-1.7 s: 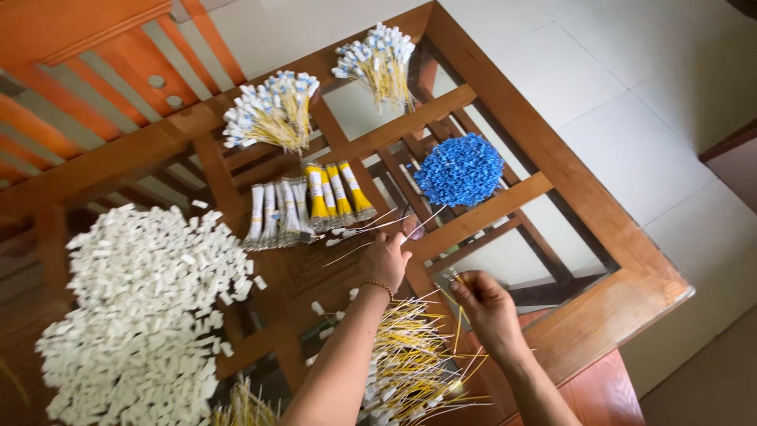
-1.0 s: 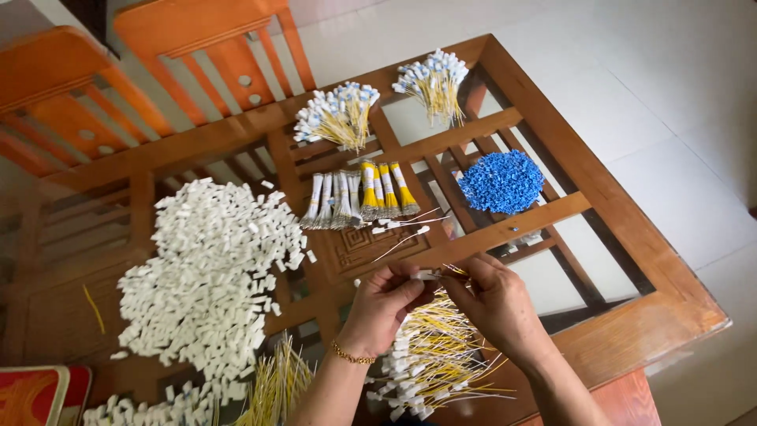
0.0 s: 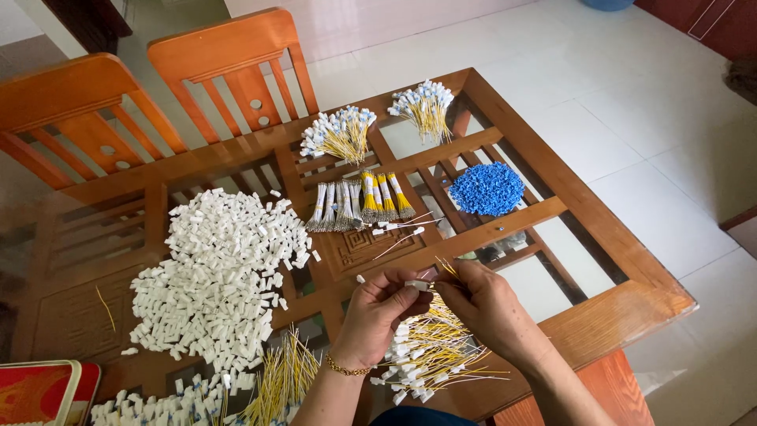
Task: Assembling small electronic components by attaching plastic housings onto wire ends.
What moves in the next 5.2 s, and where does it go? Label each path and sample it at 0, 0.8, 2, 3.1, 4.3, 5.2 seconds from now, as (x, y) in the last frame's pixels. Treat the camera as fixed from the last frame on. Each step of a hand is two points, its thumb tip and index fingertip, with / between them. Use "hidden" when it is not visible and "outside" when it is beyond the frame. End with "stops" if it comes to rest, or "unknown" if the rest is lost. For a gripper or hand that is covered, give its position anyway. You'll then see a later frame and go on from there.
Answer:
white connector with wire leads: (420, 285) (393, 282) hidden hidden hidden hidden
white connector with wire leads: (407, 238) (407, 238) (398, 248) (426, 283) (430, 292) hidden
small bunch of yellow wires: (446, 266) (476, 259) (438, 254) (467, 288) (449, 291) (482, 274)
left hand: (414, 292)/(415, 279) (401, 293)/(400, 281) (407, 245)/(412, 239) (413, 280)/(422, 272) (423, 294)/(432, 278) (385, 239)/(386, 231)
right hand: (439, 289)/(439, 289) (467, 267)/(462, 263) (443, 263)/(435, 268) (453, 300)/(454, 295) (446, 301)/(448, 299) (500, 281)/(501, 281)

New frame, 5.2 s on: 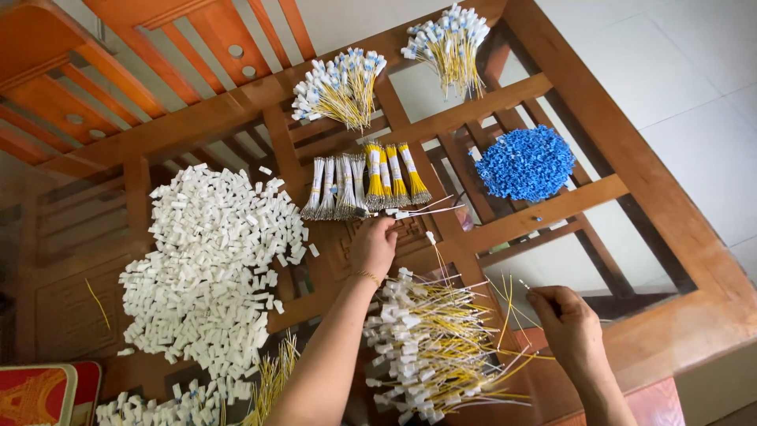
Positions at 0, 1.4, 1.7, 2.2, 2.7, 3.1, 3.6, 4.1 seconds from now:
white connector with wire leads: (386, 218) (422, 341) (427, 346) (426, 337) (410, 328) (408, 331) (395, 352) (411, 290)
left hand: (392, 233)/(393, 222) (408, 349)/(416, 325) (414, 354)/(421, 331) (417, 345)/(422, 322) (399, 335)/(407, 322) (398, 337)/(407, 325) (385, 357)/(392, 346) (413, 299)/(414, 290)
right hand: (533, 302)/(534, 300) (460, 359)/(464, 356) (465, 367)/(470, 365) (461, 355)/(460, 345) (429, 343)/(431, 338) (425, 342)/(427, 338) (411, 355)/(416, 349) (505, 346)/(515, 342)

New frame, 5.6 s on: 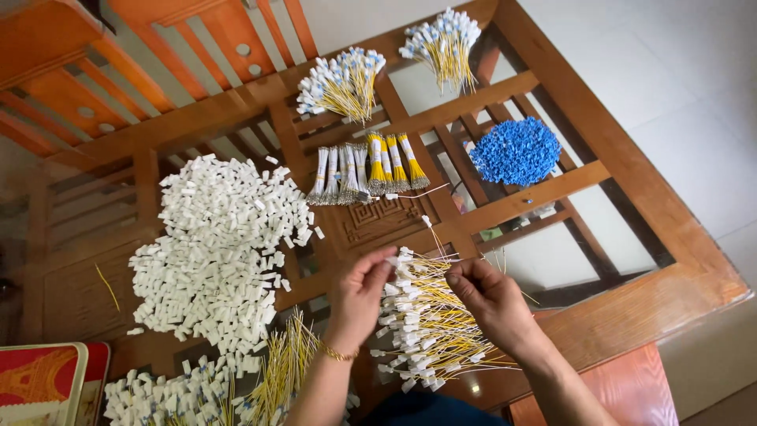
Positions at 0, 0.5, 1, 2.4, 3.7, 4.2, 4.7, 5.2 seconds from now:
white connector with wire leads: (388, 263) (462, 348) (471, 356) (448, 326) (433, 336) hidden hidden hidden
white connector with yellow and white leads: (427, 222) (427, 222) (427, 222) (427, 222) (427, 222) (427, 222) (421, 224) (405, 225)
small bunch of yellow wires: (503, 263) (503, 263) (503, 263) (503, 263) (503, 263) (503, 263) (503, 263) (490, 295)
left hand: (393, 267)/(399, 254) (463, 352)/(467, 343) (477, 360)/(481, 352) (439, 333)/(444, 313) (423, 340)/(427, 329) (375, 258)/(378, 245) (413, 220)/(424, 217) (401, 232)/(396, 227)
right hand: (452, 282)/(445, 282) (552, 260)/(542, 269) (588, 276)/(578, 287) (478, 335)/(480, 329) (450, 341)/(452, 337) (439, 311)/(443, 311) (508, 273)/(514, 268) (482, 266)/(489, 266)

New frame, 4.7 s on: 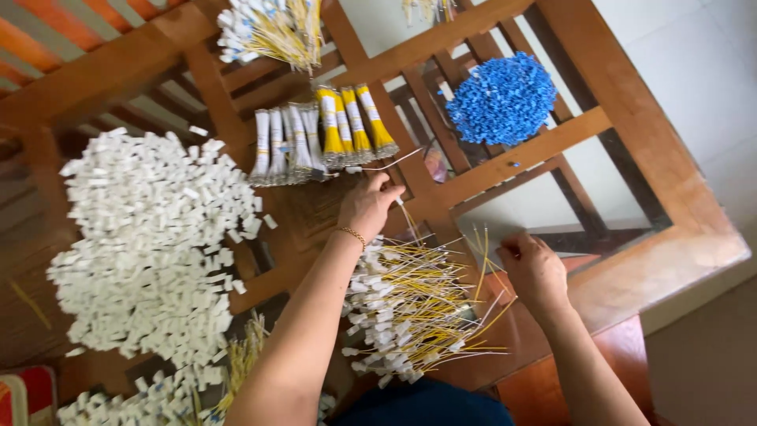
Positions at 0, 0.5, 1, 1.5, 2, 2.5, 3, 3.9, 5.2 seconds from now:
white connector with yellow and white leads: (399, 201) (379, 210) (393, 243) (396, 328) (407, 367) (407, 361) (372, 280) hidden hidden
white connector with white lead: (356, 169) (356, 169) (356, 169) (356, 169) (356, 169) (356, 169) (356, 169) (368, 202) (429, 392)
small bunch of yellow wires: (485, 258) (479, 276) (553, 233) (556, 219) stops
left hand: (389, 199)/(402, 193) (374, 221)/(368, 214) (392, 258)/(395, 239) (402, 342)/(403, 324) (398, 393)/(398, 371) (391, 384)/(392, 357) (368, 294)/(375, 274) (361, 207)/(363, 202) (418, 398)/(424, 380)
right hand: (500, 256)/(507, 249) (470, 245)/(478, 245) (579, 228)/(576, 234) (448, 355)/(451, 337) (455, 401)/(462, 390) (480, 402)/(484, 402) (603, 337)/(603, 334) (525, 264)/(526, 264) (470, 418)/(482, 417)

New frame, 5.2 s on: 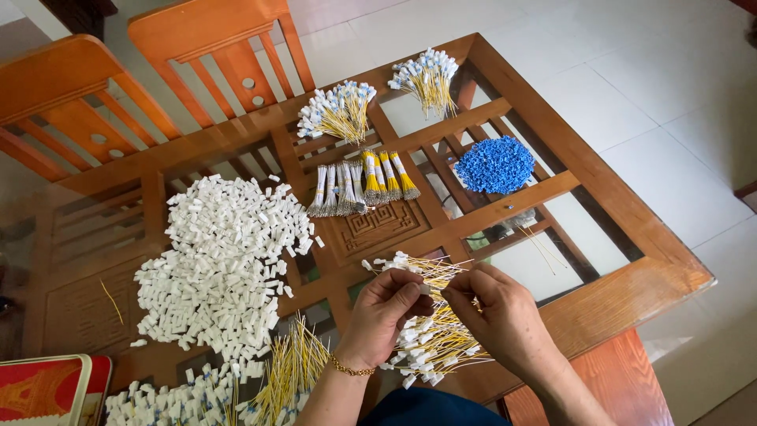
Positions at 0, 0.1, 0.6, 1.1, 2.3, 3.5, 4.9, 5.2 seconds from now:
white connector with white lead: (423, 289) (425, 289) (420, 286) (418, 282) (403, 279) hidden hidden hidden
small bunch of yellow wires: (539, 248) (539, 248) (539, 248) (539, 248) (539, 248) (539, 248) (518, 240) (518, 234)
left hand: (416, 290)/(421, 282) (414, 290)/(420, 281) (408, 291)/(412, 285) (412, 290)/(415, 285) (405, 294)/(405, 290) (369, 281)/(362, 258) (371, 257)/(367, 248) (371, 266)/(367, 249)
right hand: (449, 296)/(458, 298) (444, 297)/(451, 300) (438, 290)/(434, 285) (432, 290)/(436, 291) (416, 294)/(420, 294) (418, 287)/(412, 287) (509, 234)/(516, 238) (519, 231)/(526, 236)

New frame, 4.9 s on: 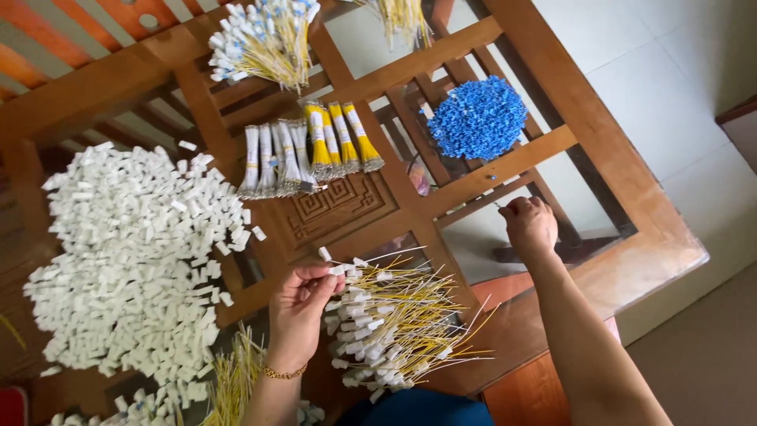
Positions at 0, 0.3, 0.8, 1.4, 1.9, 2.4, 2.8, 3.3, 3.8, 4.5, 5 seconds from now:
white connector with white lead: (339, 270) (334, 279) (330, 290) (381, 327) (398, 355) (403, 357) (397, 352) (396, 343) (386, 335) (399, 352) (391, 363)
small bunch of yellow wires: (511, 211) (511, 205) (535, 207) (446, 321) (449, 361) (434, 360) (434, 356) (433, 339) (450, 328) (424, 361) (408, 371)
left hand: (334, 283)/(329, 271) (336, 294)/(329, 270) (324, 304)/(325, 287) (376, 336)/(382, 320) (383, 362)/(393, 343) (394, 362)/(401, 346) (380, 358)/(388, 334) (377, 345)/(387, 327) (367, 336)/(376, 322) (382, 349)/(390, 333) (379, 359)/(384, 346)
right hand: (503, 210)/(511, 213) (516, 207)/(523, 211) (533, 202)/(535, 201) (435, 341)/(436, 338) (437, 365)/(440, 358) (431, 363)/(435, 359) (434, 362)/(435, 358) (432, 351)/(433, 352) (445, 354)/(450, 354) (427, 355)/(432, 354) (411, 370)/(413, 366)

